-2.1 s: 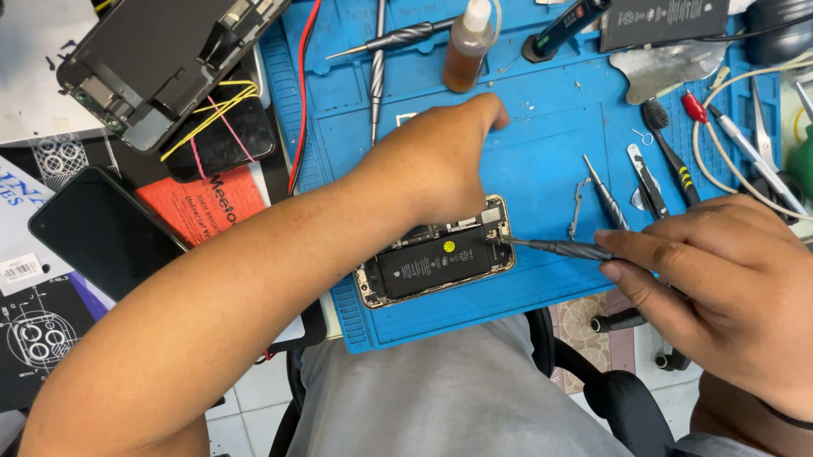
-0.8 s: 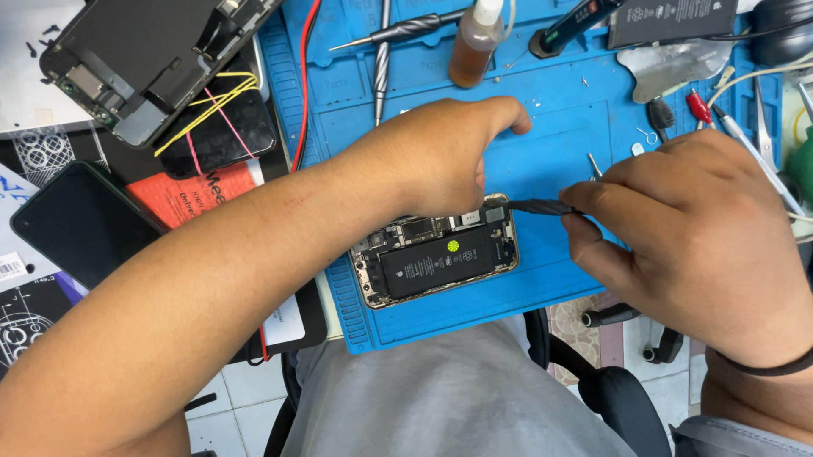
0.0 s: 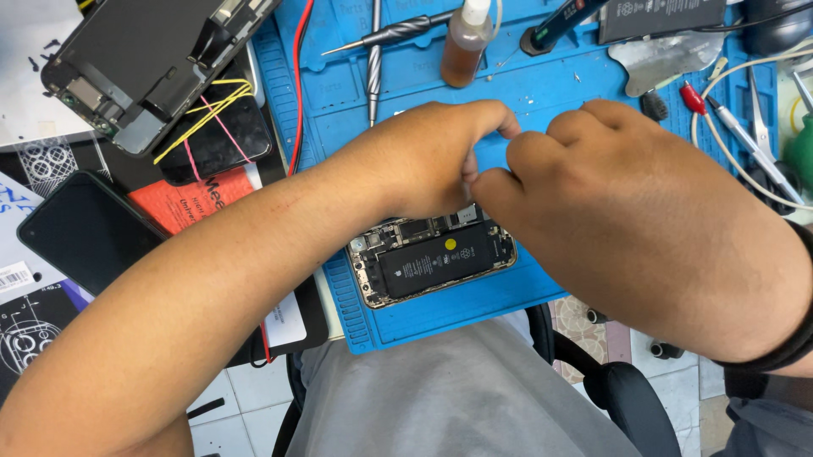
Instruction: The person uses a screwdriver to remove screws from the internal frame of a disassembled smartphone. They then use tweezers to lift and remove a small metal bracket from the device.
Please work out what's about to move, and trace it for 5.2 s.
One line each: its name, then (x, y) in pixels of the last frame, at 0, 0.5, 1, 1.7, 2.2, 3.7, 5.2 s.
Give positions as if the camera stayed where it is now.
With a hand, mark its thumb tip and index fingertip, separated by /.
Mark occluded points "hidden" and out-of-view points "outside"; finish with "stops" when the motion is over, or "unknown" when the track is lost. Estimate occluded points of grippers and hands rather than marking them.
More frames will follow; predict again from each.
left hand: (473, 193)/(513, 128) (465, 192)/(514, 132) (471, 188)/(514, 136) (477, 192)/(516, 136) (482, 187)/(518, 137) (383, 320)/(362, 290) (404, 301)/(354, 248)
right hand: (547, 206)/(515, 181) (544, 205)/(534, 188) (542, 205)/(528, 183) (534, 201)/(541, 180) (547, 197)/(513, 166) (494, 251)/(497, 202) (519, 248)/(524, 198)

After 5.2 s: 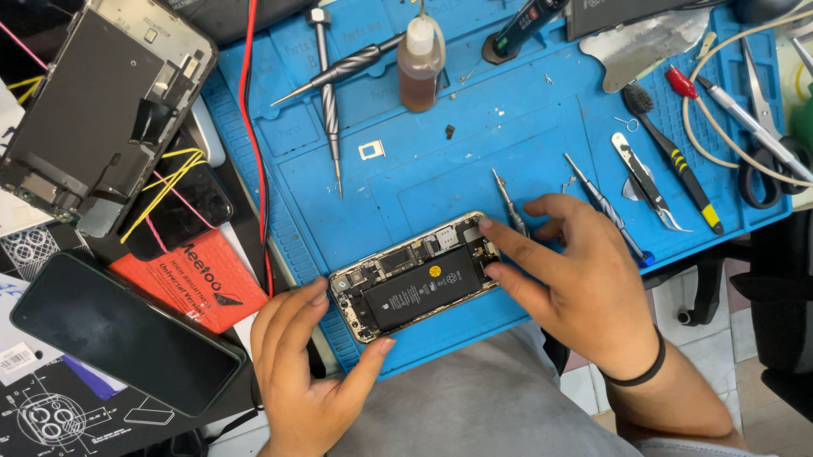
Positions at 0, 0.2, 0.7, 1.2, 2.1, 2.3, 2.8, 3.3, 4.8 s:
silver precision screwdriver with black cap: (514, 216) (514, 216) (514, 216) (540, 228) (553, 190) (546, 250) (528, 297) (523, 308) (509, 325)
left hand: (384, 340)/(322, 301) (384, 341)/(323, 300) (384, 338)/(324, 298) (378, 337)/(320, 300) (365, 342)/(325, 334) (386, 339)/(300, 307) (410, 348)/(295, 295) (410, 350)/(280, 306) (410, 361)/(301, 297)
right hand: (493, 273)/(489, 224) (484, 281)/(482, 231) (492, 276)/(497, 231) (549, 248)/(562, 231) (565, 212)/(580, 205) (571, 271)/(583, 250) (560, 303)/(553, 281) (556, 312)/(553, 290) (546, 322)/(534, 308)

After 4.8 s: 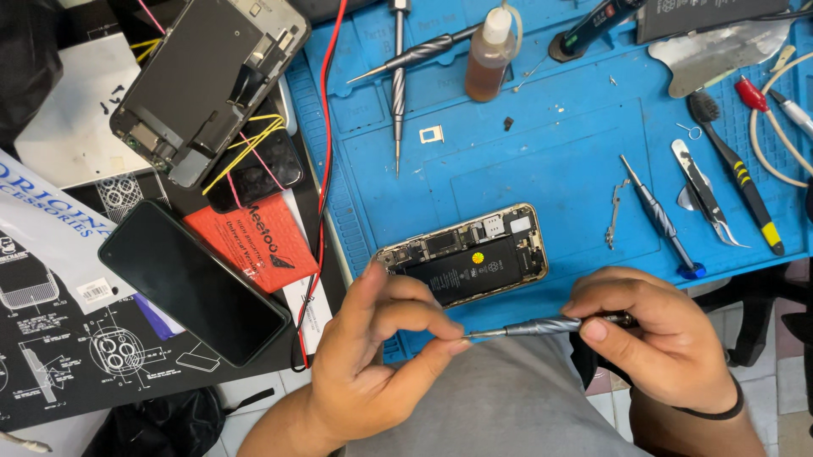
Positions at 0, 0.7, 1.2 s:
silver precision screwdriver with black cap: (549, 326) (517, 337) (494, 327)
left hand: (455, 341)/(373, 259) (454, 362)/(379, 250) (483, 347)/(481, 281)
right hand: (591, 326)/(580, 311) (561, 335)/(540, 325) (540, 339)/(521, 319)

